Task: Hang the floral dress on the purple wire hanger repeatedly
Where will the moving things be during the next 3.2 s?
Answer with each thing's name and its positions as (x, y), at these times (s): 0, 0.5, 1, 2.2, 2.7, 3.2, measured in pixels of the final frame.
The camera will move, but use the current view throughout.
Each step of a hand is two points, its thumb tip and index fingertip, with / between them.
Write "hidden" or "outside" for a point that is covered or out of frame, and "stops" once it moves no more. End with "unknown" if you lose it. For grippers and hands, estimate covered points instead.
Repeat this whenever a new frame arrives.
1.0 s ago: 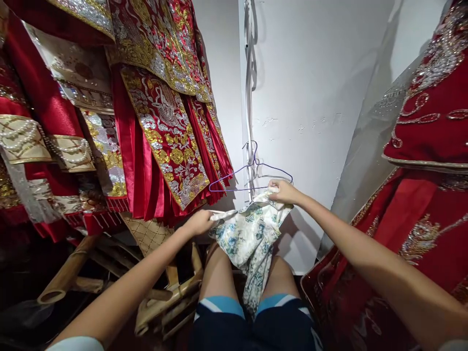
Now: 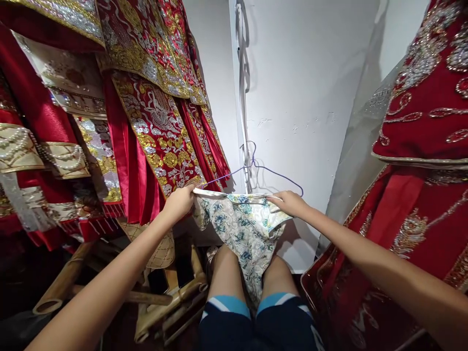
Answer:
white and blue floral dress: (245, 232) (245, 238) (251, 231) (261, 223) (247, 226) (250, 219)
left hand: (191, 195)/(196, 195) (208, 179)/(215, 175) (216, 178)/(226, 173) (220, 175)/(227, 177) (217, 172)/(225, 173) (212, 180)/(212, 184)
right hand: (267, 198)/(277, 208) (263, 204)/(277, 214) (282, 201)/(285, 182) (277, 148)/(290, 169) unknown

